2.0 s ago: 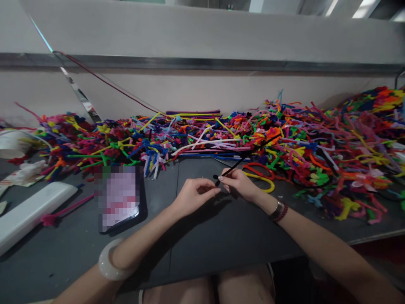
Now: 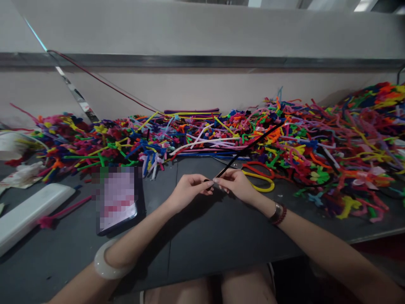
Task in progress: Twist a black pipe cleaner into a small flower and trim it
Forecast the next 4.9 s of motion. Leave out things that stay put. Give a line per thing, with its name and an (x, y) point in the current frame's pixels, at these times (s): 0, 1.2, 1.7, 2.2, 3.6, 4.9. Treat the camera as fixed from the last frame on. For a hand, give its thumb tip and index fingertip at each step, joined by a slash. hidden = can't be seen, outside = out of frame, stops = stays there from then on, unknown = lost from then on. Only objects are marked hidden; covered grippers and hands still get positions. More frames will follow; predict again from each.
black pipe cleaner: (242, 150) (238, 175) (252, 191) (253, 200) (216, 220) (187, 215)
right hand: (215, 181)/(217, 184) (220, 180)/(221, 188) (222, 186)/(229, 190) (223, 187)/(221, 186) (217, 183)/(220, 181) (219, 175)/(218, 181)

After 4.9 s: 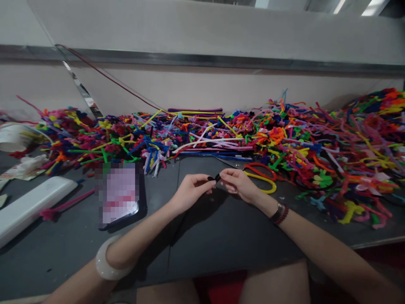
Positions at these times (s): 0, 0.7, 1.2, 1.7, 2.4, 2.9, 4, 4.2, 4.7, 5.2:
black pipe cleaner: (189, 213) (178, 185) (210, 185) (214, 187) (216, 184) (176, 212) (212, 220) (210, 220) (215, 222) (220, 235)
left hand: (216, 183)/(217, 187) (210, 191)/(218, 189) (210, 186)/(211, 192) (211, 190)/(216, 191) (210, 189)/(215, 189) (215, 189)/(214, 197) (217, 186)/(219, 187) (216, 184)/(218, 185) (219, 187)/(220, 189) (221, 193)/(221, 196)
right hand: (222, 175)/(221, 180) (219, 187)/(220, 191) (216, 187)/(215, 190) (218, 188)/(220, 193) (217, 183)/(220, 191) (219, 188)/(216, 189) (221, 181)/(218, 179) (221, 178)/(219, 178) (219, 181)/(218, 181) (220, 186)/(216, 186)

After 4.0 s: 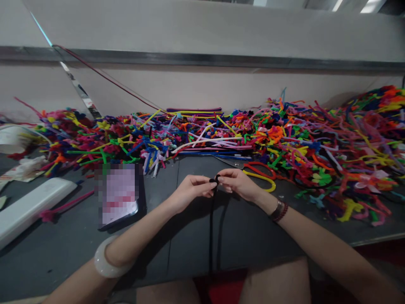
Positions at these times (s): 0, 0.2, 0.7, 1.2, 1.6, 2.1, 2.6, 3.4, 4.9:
black pipe cleaner: (211, 220) (209, 219) (214, 221) (219, 234) (215, 232) (217, 234) (212, 229) (223, 219) (221, 214)
left hand: (216, 186)/(218, 187) (215, 184)/(217, 185) (218, 186)/(219, 189) (220, 192)/(220, 196) (220, 193)/(215, 200) (220, 194)/(216, 201) (217, 186)/(218, 187) (213, 180)/(216, 186) (215, 183)/(214, 187)
right hand: (220, 180)/(217, 178) (220, 177)/(218, 178) (218, 181)/(217, 181) (219, 186)/(215, 185) (220, 186)/(215, 189) (219, 186)/(217, 191) (220, 179)/(216, 180) (217, 178)/(220, 184) (216, 182)/(219, 186)

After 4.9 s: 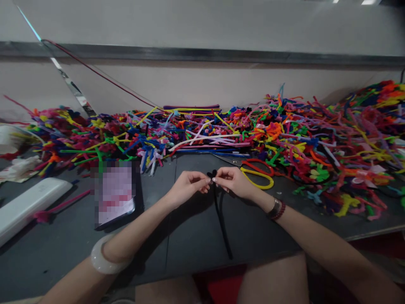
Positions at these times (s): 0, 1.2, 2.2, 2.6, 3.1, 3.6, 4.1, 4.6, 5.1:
black pipe cleaner: (219, 211) (220, 212) (237, 198) (234, 175) (222, 153) (225, 157) (217, 155) (207, 149) (213, 148)
right hand: (213, 180)/(217, 183) (213, 181)/(217, 184) (215, 178)/(212, 175) (214, 179)/(211, 176) (215, 174)/(215, 178) (212, 181)/(213, 185) (211, 184)/(211, 187) (212, 182)/(212, 185) (213, 182)/(215, 184)

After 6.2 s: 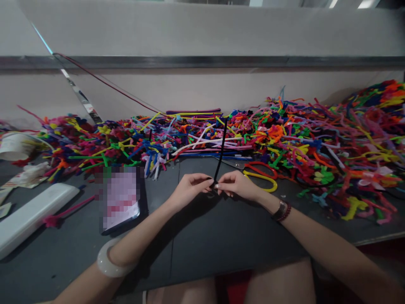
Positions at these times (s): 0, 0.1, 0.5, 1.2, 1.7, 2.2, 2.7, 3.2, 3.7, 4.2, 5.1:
black pipe cleaner: (221, 153) (217, 153) (215, 153) (231, 162) (232, 160) (240, 170) (251, 189) (249, 202) (240, 210) (223, 207) (205, 205)
right hand: (217, 186)/(217, 190) (216, 188)/(217, 191) (216, 187)/(218, 191) (219, 179)/(218, 178) (218, 178)/(217, 178) (222, 176)/(221, 187) (224, 184)/(230, 186) (224, 188)/(223, 187) (225, 187)/(223, 186) (222, 181)/(222, 179) (220, 180)/(222, 179)

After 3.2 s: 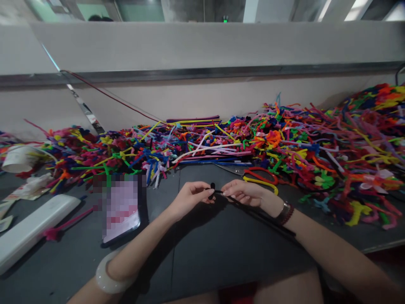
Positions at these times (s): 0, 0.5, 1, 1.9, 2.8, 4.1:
black pipe cleaner: (250, 209) (241, 218) (224, 216) (206, 214) (195, 215) (208, 189)
right hand: (225, 195)/(224, 194) (225, 194)/(224, 193) (222, 189)/(222, 187) (221, 188)/(222, 186) (221, 188)/(220, 187) (220, 183)/(219, 194)

